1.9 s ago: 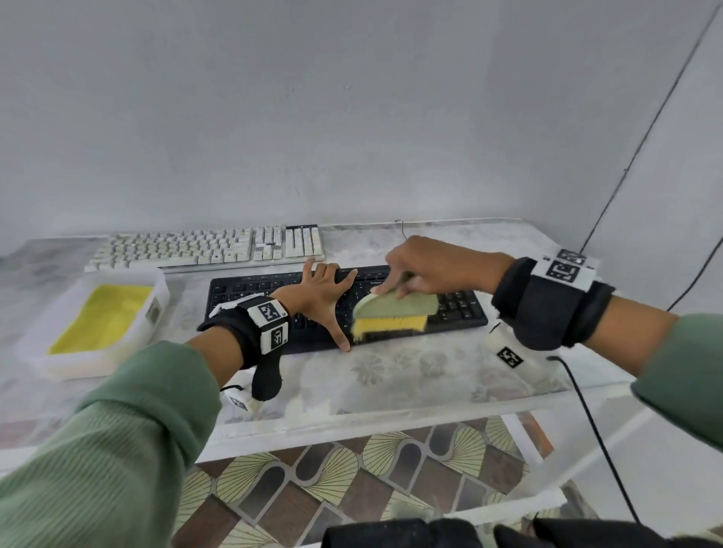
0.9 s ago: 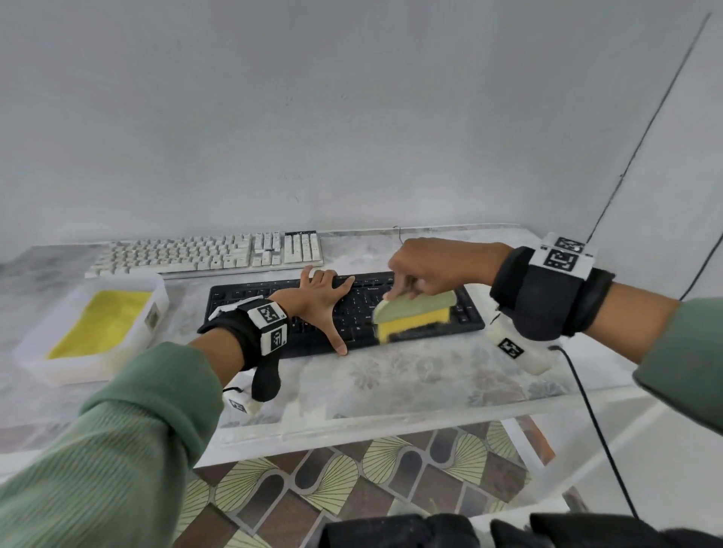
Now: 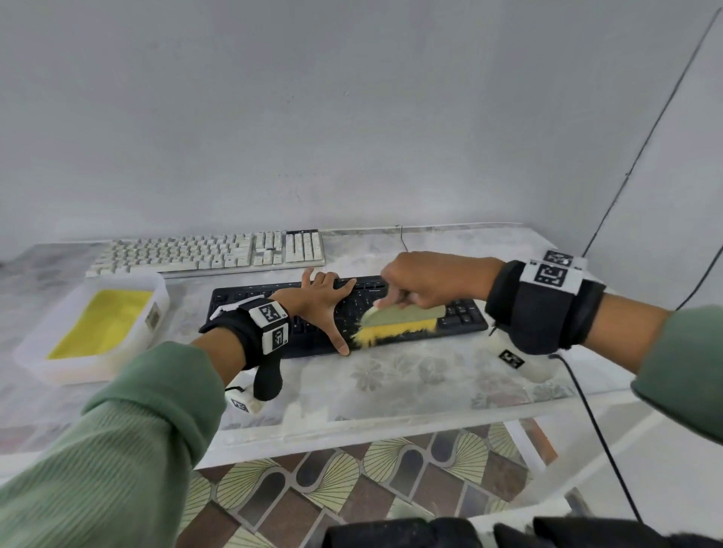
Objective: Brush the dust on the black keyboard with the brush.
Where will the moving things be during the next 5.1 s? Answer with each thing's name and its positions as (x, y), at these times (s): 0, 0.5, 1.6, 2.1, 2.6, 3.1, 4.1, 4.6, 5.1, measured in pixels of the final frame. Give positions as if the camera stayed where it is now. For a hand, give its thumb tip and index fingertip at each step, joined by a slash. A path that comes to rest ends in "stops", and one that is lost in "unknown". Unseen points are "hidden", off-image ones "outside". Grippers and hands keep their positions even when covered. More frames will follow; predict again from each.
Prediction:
green hand brush with yellow bristles: (401, 318) (451, 314) (432, 290) (415, 281) (416, 310) (413, 290) (464, 300) (430, 291) (449, 302)
black keyboard: (345, 314) (346, 315) (343, 320) (343, 319) (346, 319) (344, 317) (316, 326) (321, 326) (314, 328)
left hand: (347, 352)/(354, 278) (348, 351)/(354, 279) (346, 350)/(352, 283) (346, 350)/(351, 283) (347, 348)/(352, 281) (365, 340)/(354, 279) (378, 344)/(368, 277) stops
right hand: (393, 302)/(398, 299) (431, 298)/(437, 310) (433, 259)/(415, 253) (428, 256)/(424, 244) (424, 279)/(418, 268) (429, 265)/(427, 253) (461, 268)/(444, 261) (411, 270)/(400, 265) (428, 285)/(415, 285)

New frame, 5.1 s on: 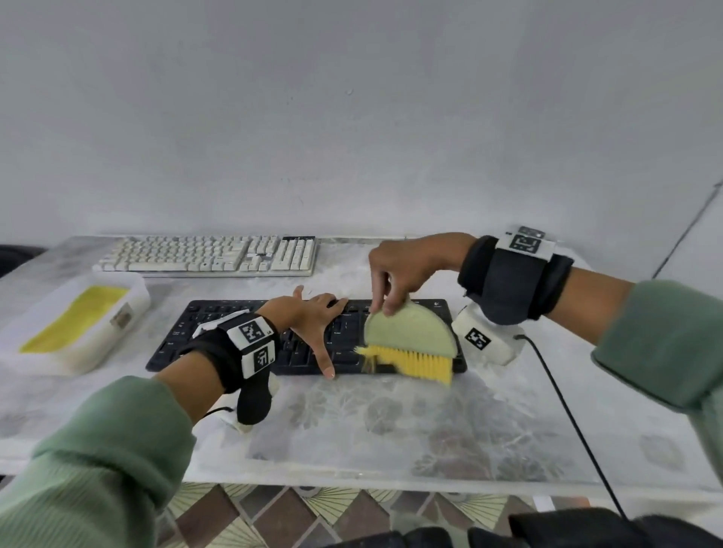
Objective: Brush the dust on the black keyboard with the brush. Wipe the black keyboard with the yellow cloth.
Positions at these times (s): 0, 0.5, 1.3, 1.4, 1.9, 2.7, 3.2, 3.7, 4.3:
green hand brush with yellow bristles: (409, 338) (438, 310) (491, 349) (485, 317) (473, 342) (440, 326) (282, 292) (109, 275) (99, 265)
yellow cloth: (75, 318) (75, 318) (75, 318) (75, 318) (75, 318) (75, 318) (75, 318) (93, 318) (99, 318)
black keyboard: (310, 337) (307, 334) (305, 333) (306, 333) (317, 333) (327, 334) (336, 342) stops
left hand: (333, 373)/(345, 294) (332, 373)/(344, 294) (333, 374)/(345, 295) (333, 374)/(345, 295) (333, 373)/(345, 295) (336, 372)/(345, 296) (239, 296)/(241, 262) (93, 298)/(94, 294) (106, 324)/(95, 292)
right hand: (385, 316)/(373, 313) (427, 276)/(417, 268) (483, 309)/(471, 301) (482, 281)/(473, 273) (469, 306)/(457, 296) (456, 293)/(448, 280) (313, 266)/(311, 248) (156, 252)/(154, 235) (143, 242)/(142, 229)

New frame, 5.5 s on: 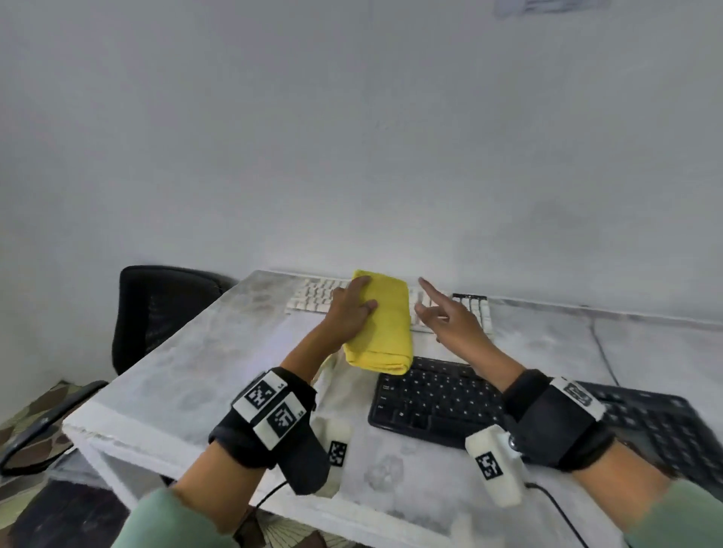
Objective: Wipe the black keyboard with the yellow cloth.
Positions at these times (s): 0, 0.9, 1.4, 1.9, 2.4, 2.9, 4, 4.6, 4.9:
yellow cloth: (381, 323) (714, 473) (703, 473) outside outside outside outside outside outside
black keyboard: (542, 418) (525, 419) (549, 420) (571, 423) stops
left hand: (374, 300)/(370, 278) (566, 465)/(554, 374) (565, 474)/(570, 364) (571, 478)/(586, 351) (584, 480)/(610, 356) (582, 478)/(602, 352) stops
right hand: (414, 301)/(418, 273) (688, 427)/(683, 398) (659, 444)/(650, 398) outside outside/(722, 372) outside/(698, 409) outside outside outside/(721, 403)

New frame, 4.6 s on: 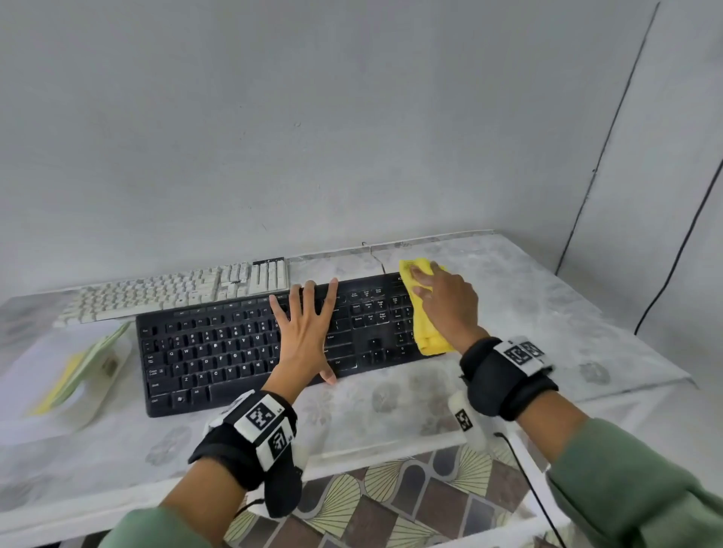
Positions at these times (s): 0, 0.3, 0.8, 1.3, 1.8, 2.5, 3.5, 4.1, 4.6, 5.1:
yellow cloth: (425, 307) (426, 330) (416, 337) (403, 331) (399, 329) (453, 361) (463, 329) (454, 338) (462, 368) (451, 382)
right hand: (418, 283)/(411, 265) (418, 307)/(406, 287) (406, 314)/(393, 295) (391, 310)/(382, 289) (388, 308)/(378, 287) (436, 335)/(433, 319) (443, 304)/(434, 285) (436, 309)/(428, 294) (435, 335)/(423, 322) (433, 351)/(420, 337)

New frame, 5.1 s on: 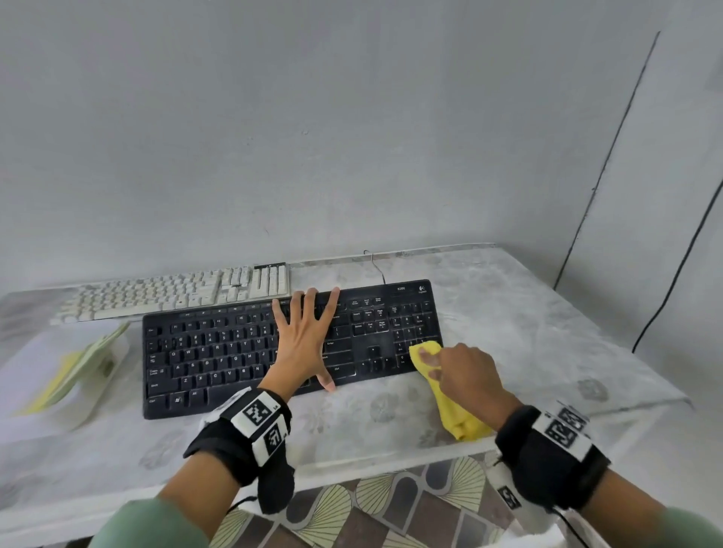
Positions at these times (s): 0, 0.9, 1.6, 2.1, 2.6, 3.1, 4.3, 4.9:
yellow cloth: (450, 394) (408, 329) (417, 341) (422, 360) (430, 390) (426, 373) (446, 394) (445, 388)
right hand: (433, 362)/(420, 347) (393, 309)/(383, 283) (401, 320)/(386, 301) (407, 338)/(392, 323) (407, 366)/(393, 354) (407, 346)/(390, 331) (442, 367)/(404, 350) (438, 356)/(400, 333)

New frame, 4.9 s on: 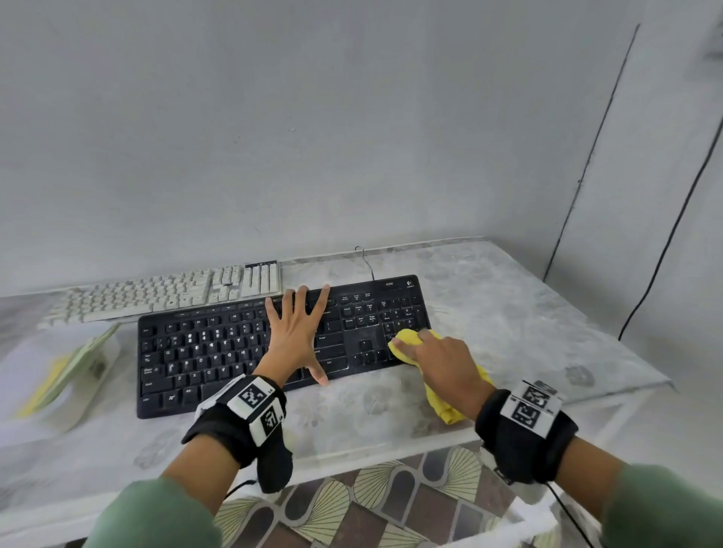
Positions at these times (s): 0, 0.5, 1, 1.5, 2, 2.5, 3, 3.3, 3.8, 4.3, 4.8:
yellow cloth: (436, 379) (427, 372) (396, 366) (397, 364) (402, 365) (392, 371) (386, 381) (377, 368) (381, 379) (400, 383) (404, 386)
right hand: (429, 348)/(391, 327) (426, 372)/(391, 347) (393, 343)/(362, 320) (388, 335)/(371, 320) (386, 335)/(376, 326) (373, 340)/(365, 330) (367, 352)/(355, 342) (356, 340)/(342, 329) (364, 349)/(341, 336) (381, 352)/(344, 359) (405, 381)/(366, 381)

